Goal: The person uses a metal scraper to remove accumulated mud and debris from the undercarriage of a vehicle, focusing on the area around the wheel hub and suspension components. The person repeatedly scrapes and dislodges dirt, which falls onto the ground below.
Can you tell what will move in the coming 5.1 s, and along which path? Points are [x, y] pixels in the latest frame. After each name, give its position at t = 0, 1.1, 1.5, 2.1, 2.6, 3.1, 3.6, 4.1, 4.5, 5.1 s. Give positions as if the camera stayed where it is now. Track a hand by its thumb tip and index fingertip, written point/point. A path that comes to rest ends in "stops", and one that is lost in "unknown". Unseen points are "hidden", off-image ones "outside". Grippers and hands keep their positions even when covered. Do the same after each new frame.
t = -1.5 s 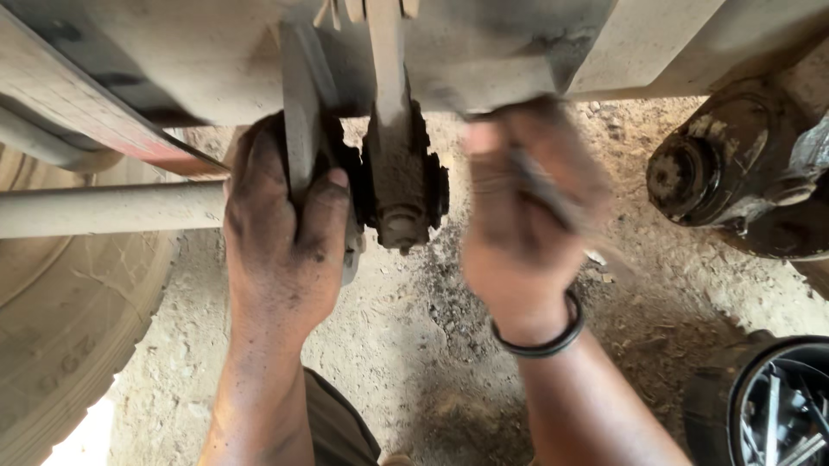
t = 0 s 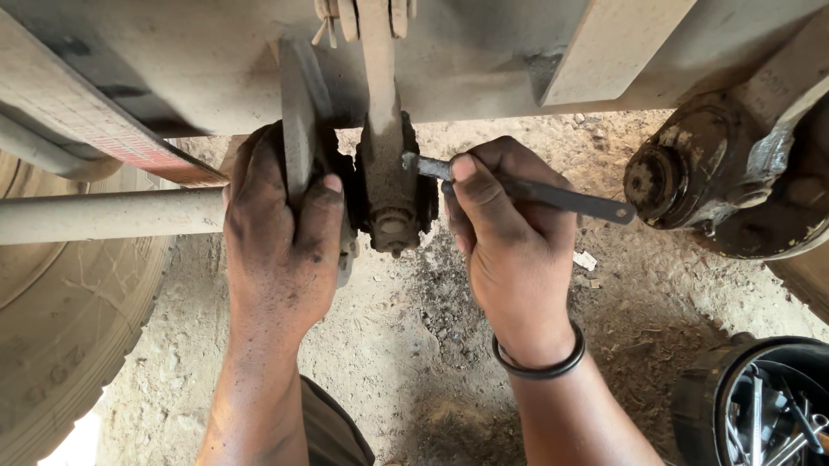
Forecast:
flat metal scraper blade: [521, 189] [521, 185] [501, 174] [508, 169] [498, 188] [500, 178] [506, 140] [513, 189] [540, 204] [535, 223]
left hand: [327, 179]/[313, 160] [328, 178]/[315, 151] [330, 179]/[320, 163] [336, 176]/[318, 143] [331, 175]/[319, 159] [334, 177]/[320, 154] [332, 173]/[322, 157] [330, 178]/[316, 148] stops
right hand: [464, 147]/[452, 171] [461, 137]/[454, 167] [449, 157]/[439, 174] [462, 157]/[457, 175] [465, 146]/[455, 177] [465, 139]/[460, 161] [471, 126]/[456, 149] [472, 154]/[463, 194] [483, 186]/[478, 216] [483, 207]/[484, 235]

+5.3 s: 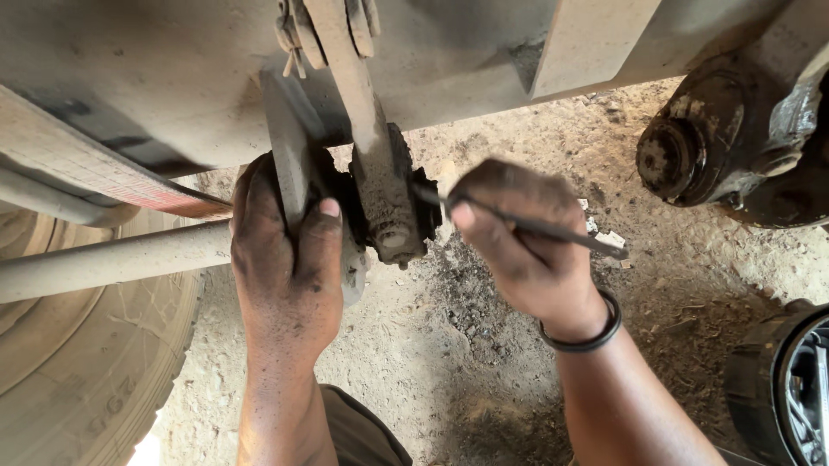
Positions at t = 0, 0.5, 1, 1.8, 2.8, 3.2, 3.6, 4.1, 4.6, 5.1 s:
flat metal scraper blade: [521, 221] [525, 242] [531, 248] [519, 253] [514, 278] [515, 273] [513, 274] [498, 262] [504, 276] [506, 259]
right hand: [465, 216]/[465, 239] [468, 230]/[459, 236] [483, 231]/[477, 263] [469, 239]/[469, 264] [484, 265]/[473, 280] [490, 262]/[474, 277] [489, 262]/[473, 275] [466, 253]/[456, 266] [468, 267]/[460, 281] [471, 244]/[465, 259]

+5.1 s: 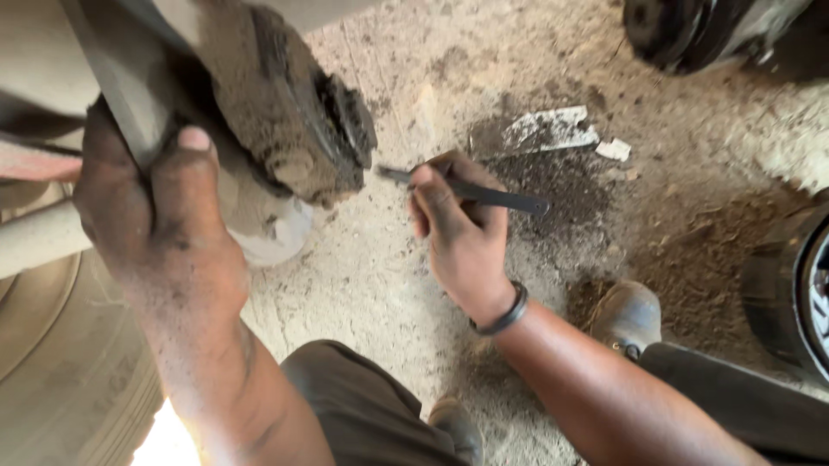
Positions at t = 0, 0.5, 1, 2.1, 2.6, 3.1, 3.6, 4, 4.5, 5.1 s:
flat metal scraper blade: [464, 189] [428, 189] [409, 185] [424, 175] [390, 38] [437, 105] [462, 232] [434, 222] [455, 228] [432, 228]
left hand: [188, 142]/[190, 115] [194, 144]/[199, 127] [192, 144]/[185, 104] [185, 150]/[188, 130] [207, 136]/[167, 111] [219, 139]/[178, 116] [216, 133]/[184, 117] [216, 129]/[184, 123] [220, 135]/[191, 118] [201, 135]/[186, 127]
right hand: [420, 177]/[416, 195] [405, 182]/[412, 204] [408, 175]/[410, 196] [364, 141]/[384, 178] [314, 103]/[370, 111] [343, 131]/[417, 171] [402, 171]/[425, 198] [372, 162]/[395, 180] [387, 185]/[404, 198] [367, 174]/[391, 190]

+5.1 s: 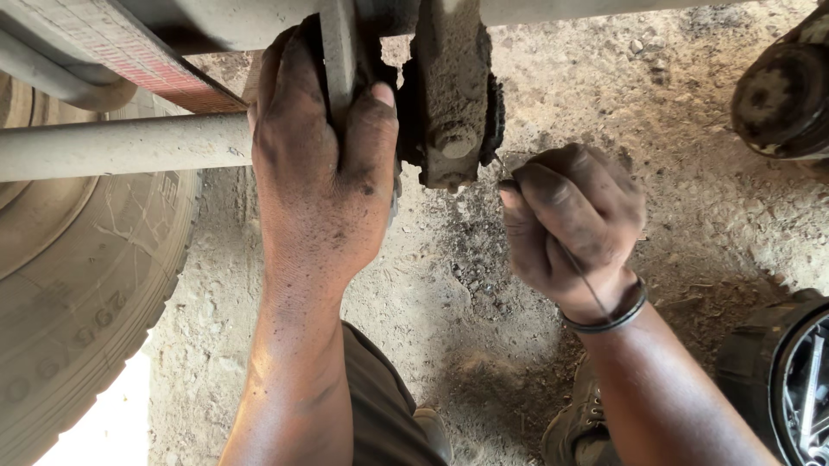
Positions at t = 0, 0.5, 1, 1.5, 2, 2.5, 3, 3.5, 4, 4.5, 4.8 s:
flat metal scraper blade: [557, 238] [505, 227] [550, 179] [611, 115] [589, 28] [639, 10] [580, 71] [583, 138] [623, 103] [584, 148] [555, 113]
left hand: [374, 95]/[353, 84] [373, 94]/[357, 78] [373, 98]/[366, 81] [360, 117]/[355, 107] [358, 101]/[353, 86] [364, 91]/[358, 87] [358, 97]/[360, 77] [358, 98]/[359, 75] [373, 92]/[364, 83] [370, 96]/[361, 66] [366, 97]/[357, 79]
right hand: [510, 173]/[519, 194] [481, 190]/[486, 198] [521, 168]/[523, 179] [574, 80]/[557, 103] [533, 65]/[537, 98] [564, 47]/[573, 92] [531, 70]/[533, 96] [564, 57]/[546, 98] [562, 63]/[549, 104] [545, 92]/[541, 135] [531, 74]/[520, 114]

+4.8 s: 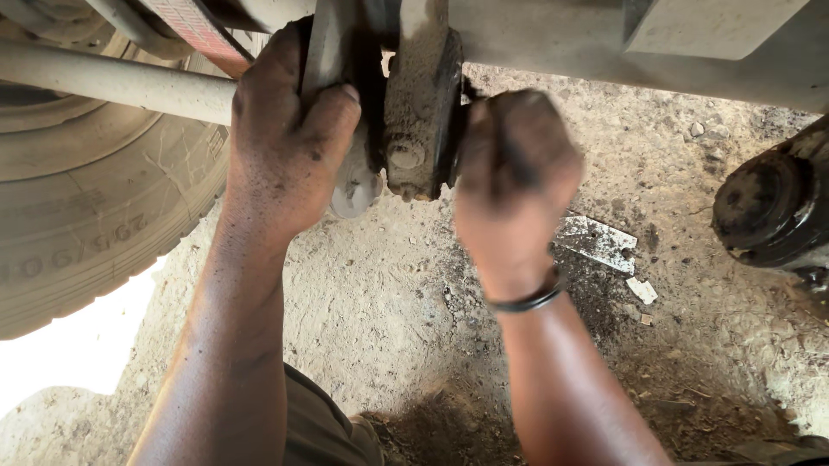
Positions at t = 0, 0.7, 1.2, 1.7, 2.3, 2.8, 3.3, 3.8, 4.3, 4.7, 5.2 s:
flat metal scraper blade: [508, 153] [563, 141] [527, 121] [536, 113] [566, 94] [552, 111] [547, 115] [547, 123] [526, 144] [499, 156] [507, 150]
left hand: [337, 99]/[338, 81] [334, 98]/[338, 81] [327, 91]/[333, 78] [334, 102]/[346, 67] [331, 108]/[343, 81] [341, 97]/[345, 85] [338, 101]/[340, 90] [341, 107]/[355, 76] [344, 91]/[344, 92] [340, 104]/[347, 81] [336, 108]/[336, 103]
right hand: [489, 110]/[475, 146] [519, 86]/[512, 134] [502, 86]/[484, 106] [512, 88]/[495, 111] [527, 72]/[501, 105] [520, 70]/[497, 104] [519, 67]/[494, 97] [516, 87]/[495, 109] [497, 112]/[488, 136] [470, 125]/[468, 137] [467, 154]/[459, 153]

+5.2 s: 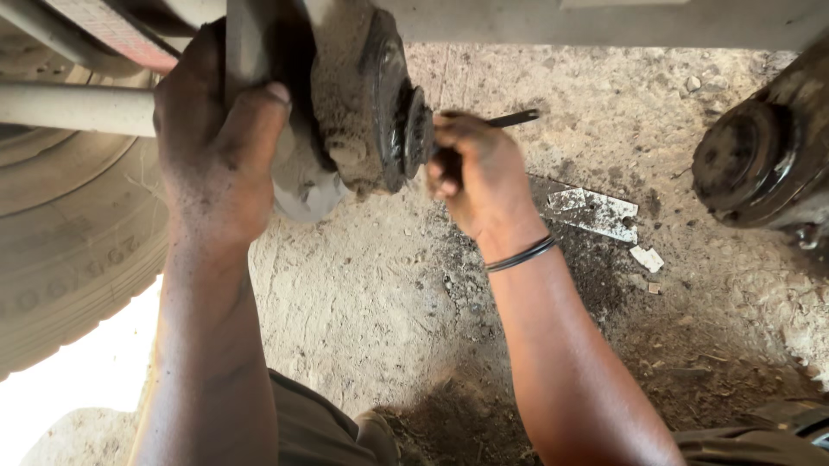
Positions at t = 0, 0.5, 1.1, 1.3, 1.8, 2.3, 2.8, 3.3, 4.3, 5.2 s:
flat metal scraper blade: [477, 127] [470, 173] [487, 170] [488, 171] [470, 160] [467, 157] [474, 147] [477, 142] stops
left hand: [267, 98]/[269, 93] [259, 107]/[258, 109] [248, 100]/[240, 137] [248, 92]/[234, 135] [236, 73]/[238, 120] [234, 71]/[247, 128] [238, 84]/[255, 113] [232, 79]/[250, 121] [241, 77]/[255, 116] [254, 77]/[253, 124]
right hand: [435, 136]/[425, 135] [433, 166]/[431, 179] [455, 158]/[454, 174] [456, 161]/[457, 182] [442, 154]/[440, 173] [436, 155]/[432, 169] [452, 142]/[464, 163] [451, 143]/[466, 159] stops

